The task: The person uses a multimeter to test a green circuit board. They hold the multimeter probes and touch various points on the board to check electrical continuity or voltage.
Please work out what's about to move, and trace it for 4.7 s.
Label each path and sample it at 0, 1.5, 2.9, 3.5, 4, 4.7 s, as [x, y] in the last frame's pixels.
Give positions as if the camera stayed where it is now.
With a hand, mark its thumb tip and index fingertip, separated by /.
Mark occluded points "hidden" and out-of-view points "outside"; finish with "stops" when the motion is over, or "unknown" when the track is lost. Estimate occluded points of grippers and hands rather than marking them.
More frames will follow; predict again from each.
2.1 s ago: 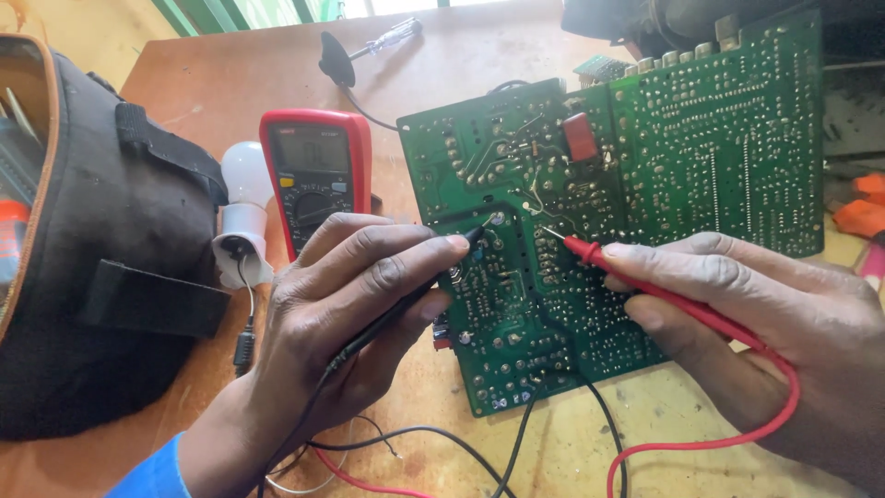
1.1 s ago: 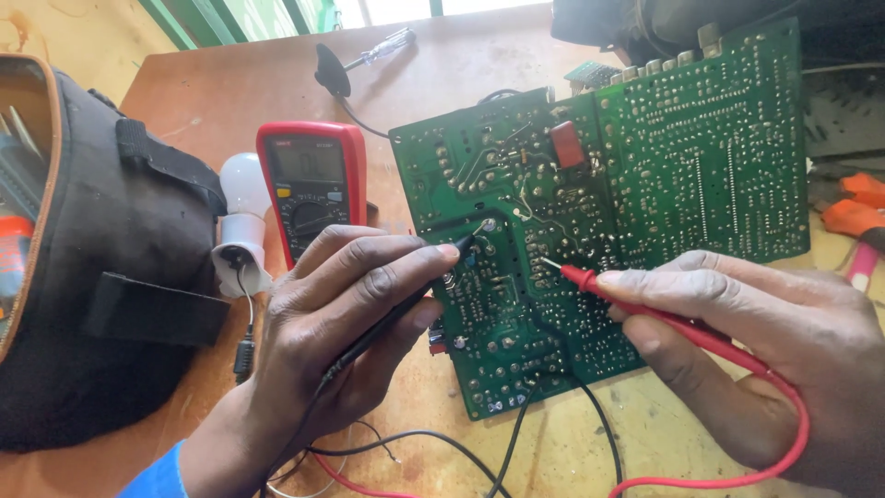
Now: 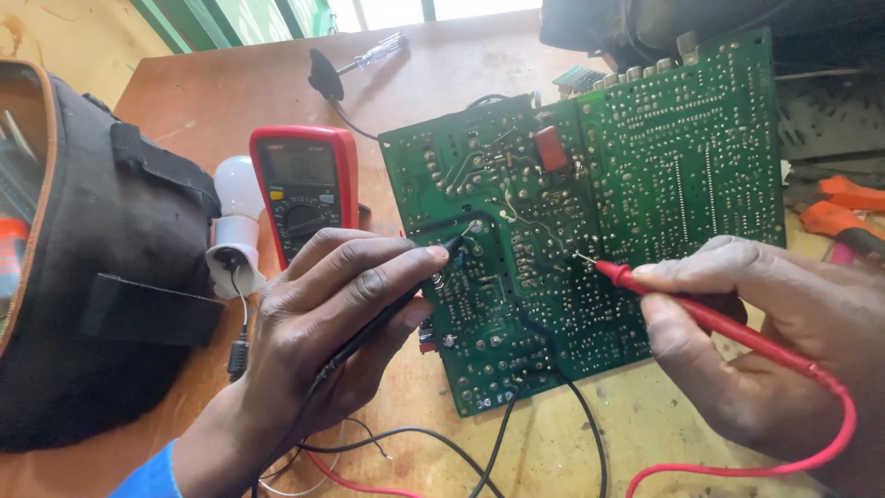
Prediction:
red multimeter probe: [696, 311] [740, 201] [737, 240] [743, 244] [750, 243] [695, 240]
black multimeter probe: [393, 307] [427, 343] [545, 339] [541, 332] [536, 342] [523, 280]
left hand: [421, 300]/[440, 257] [464, 344]/[474, 296] [570, 331]/[582, 297] [572, 325]/[582, 292] [567, 325]/[580, 293] [551, 278]/[557, 228]
right hand: [647, 290]/[636, 273] [681, 210]/[678, 175] [680, 245]/[666, 246] [684, 250]/[668, 254] [692, 242]/[678, 244] [653, 245]/[634, 215]

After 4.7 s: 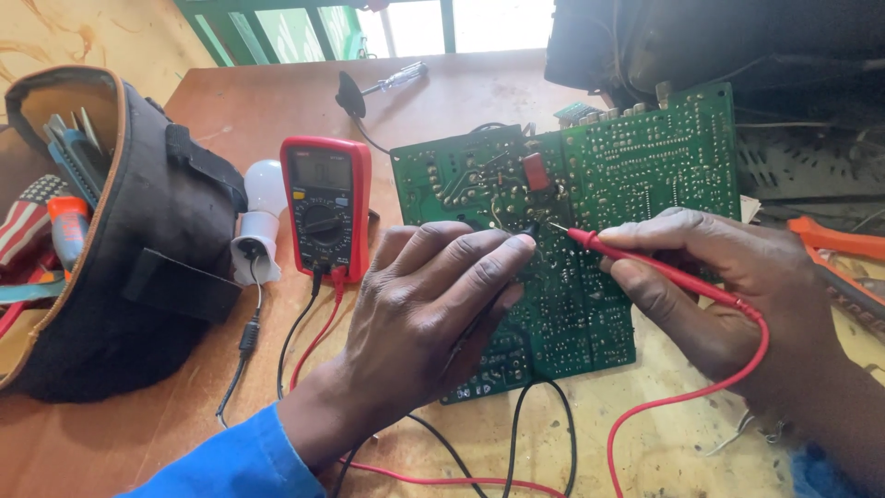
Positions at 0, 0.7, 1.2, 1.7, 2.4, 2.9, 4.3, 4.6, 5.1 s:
red multimeter probe: [653, 267] [651, 267] [682, 233] [674, 233] [674, 230] [677, 230] [665, 253] [661, 254] [656, 255]
black multimeter probe: [495, 288] [494, 288] [511, 287] [543, 262] [544, 263] [549, 267] [518, 256] stops
left hand: [519, 288]/[527, 246] [518, 288]/[527, 249] [529, 292]/[545, 248] [564, 269]/[579, 219] [564, 274]/[579, 221] [565, 287]/[578, 222] [540, 273]/[555, 211] stops
right hand: [617, 268]/[603, 241] [617, 267]/[603, 239] [645, 228]/[639, 197] [640, 231]/[627, 200] [641, 230]/[631, 201] [644, 228]/[641, 201] [630, 250]/[628, 214] [626, 253]/[621, 219] [621, 256]/[617, 222]

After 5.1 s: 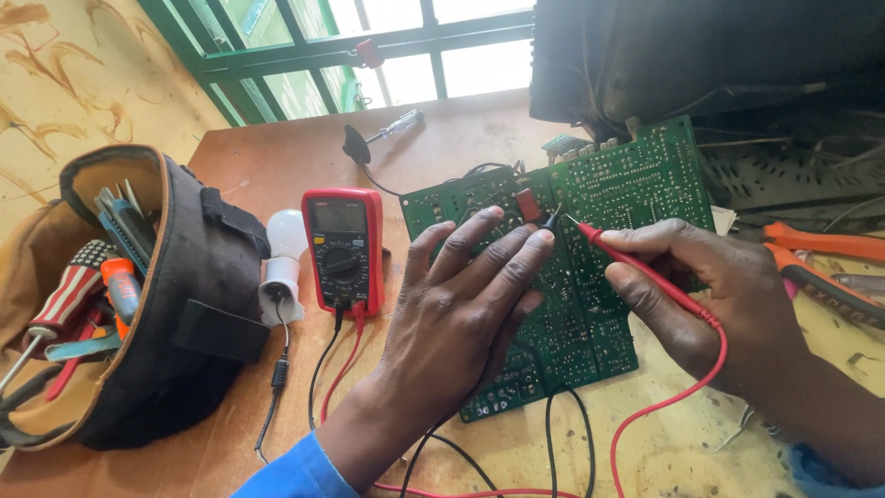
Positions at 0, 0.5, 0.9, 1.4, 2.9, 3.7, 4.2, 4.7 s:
red multimeter probe: [642, 268] [639, 269] [657, 264] [651, 269] [643, 258] [642, 260] [655, 256] [762, 192]
black multimeter probe: [520, 279] [520, 279] [519, 279] [520, 278] [526, 282] [527, 288] [524, 287] [498, 294]
left hand: [538, 292]/[547, 237] [537, 293]/[549, 238] [535, 293]/[547, 236] [535, 292]/[547, 237] [537, 299]/[552, 247] [539, 302]/[551, 254] [536, 303]/[548, 253] [513, 286]/[524, 262]
right hand: [611, 272]/[603, 241] [609, 274]/[600, 240] [623, 263]/[618, 238] [617, 269]/[611, 245] [616, 263]/[609, 231] [612, 266]/[609, 229] [625, 258]/[622, 226] [716, 177]/[711, 164]

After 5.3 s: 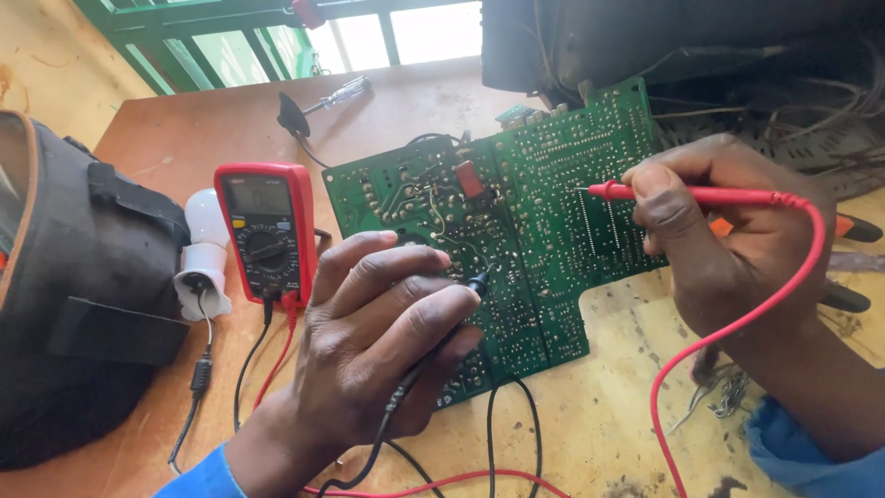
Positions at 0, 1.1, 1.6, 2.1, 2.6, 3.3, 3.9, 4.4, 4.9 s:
red multimeter probe: [691, 195] [680, 204] [678, 205] [670, 206] [668, 207] [667, 211] [669, 213] [667, 215] [645, 247]
black multimeter probe: [437, 340] [414, 334] [370, 315] [330, 272] [339, 277] stops
left hand: [469, 328]/[469, 309] [443, 316]/[447, 304] [399, 288]/[404, 290] [363, 251]/[371, 245] stops
right hand: [646, 170]/[637, 197] [633, 181]/[619, 193] [632, 181]/[618, 190] [623, 183]/[613, 196] [623, 182]/[607, 192] [627, 186]/[613, 197] [625, 187]/[610, 194] [623, 191]/[609, 196] [599, 225]/[588, 211]

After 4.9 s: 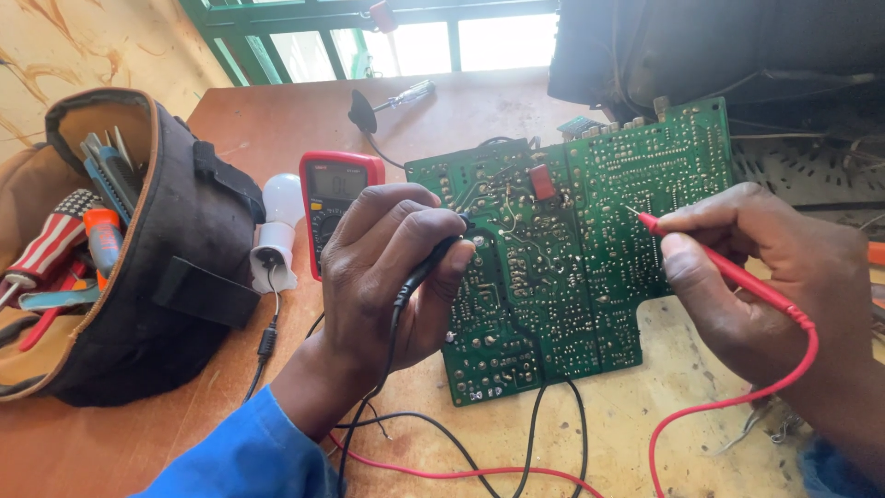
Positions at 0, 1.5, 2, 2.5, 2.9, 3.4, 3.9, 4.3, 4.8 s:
red multimeter probe: [719, 263] [671, 260] stops
black multimeter probe: [431, 259] [413, 254] [419, 256] [422, 270] [418, 267] [424, 283] [415, 282] [393, 280] [393, 277]
left hand: [459, 244]/[461, 236] [447, 237]/[445, 239] [450, 242]/[449, 239] [450, 248]/[448, 249] [441, 242]/[440, 251] [439, 263]/[430, 264] [443, 261]/[421, 268] [422, 245]/[407, 261] [423, 248]/[411, 266]
right hand: [671, 237]/[661, 223] [642, 254]/[629, 222] stops

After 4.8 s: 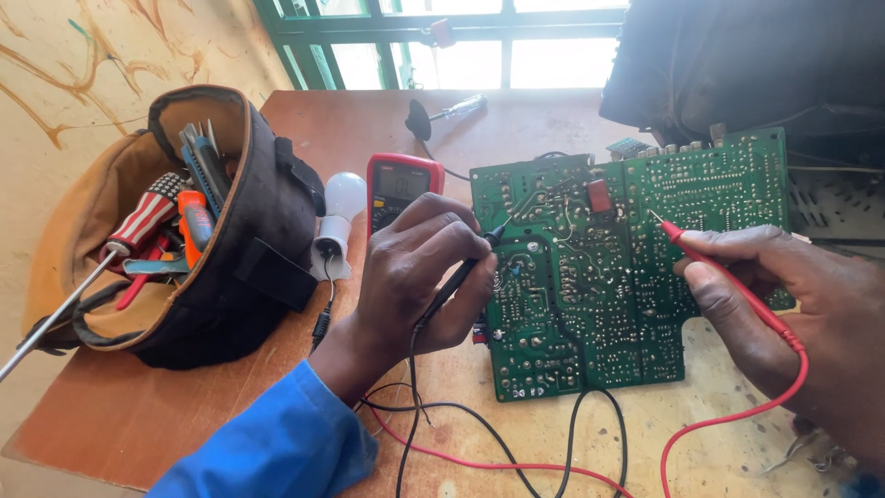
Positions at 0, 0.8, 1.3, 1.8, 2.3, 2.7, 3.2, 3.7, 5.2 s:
black multimeter probe: [459, 274] [456, 274] [452, 266] [451, 260] [453, 248] [459, 248] [475, 245] [473, 249] [452, 255]
left hand: [490, 249]/[476, 265] [485, 243]/[471, 261] [485, 239]/[472, 254] [484, 233]/[473, 243] [483, 224]/[474, 231] [499, 234]/[493, 226] [507, 245]/[512, 216] [506, 246]/[513, 224] [492, 247]/[493, 241]

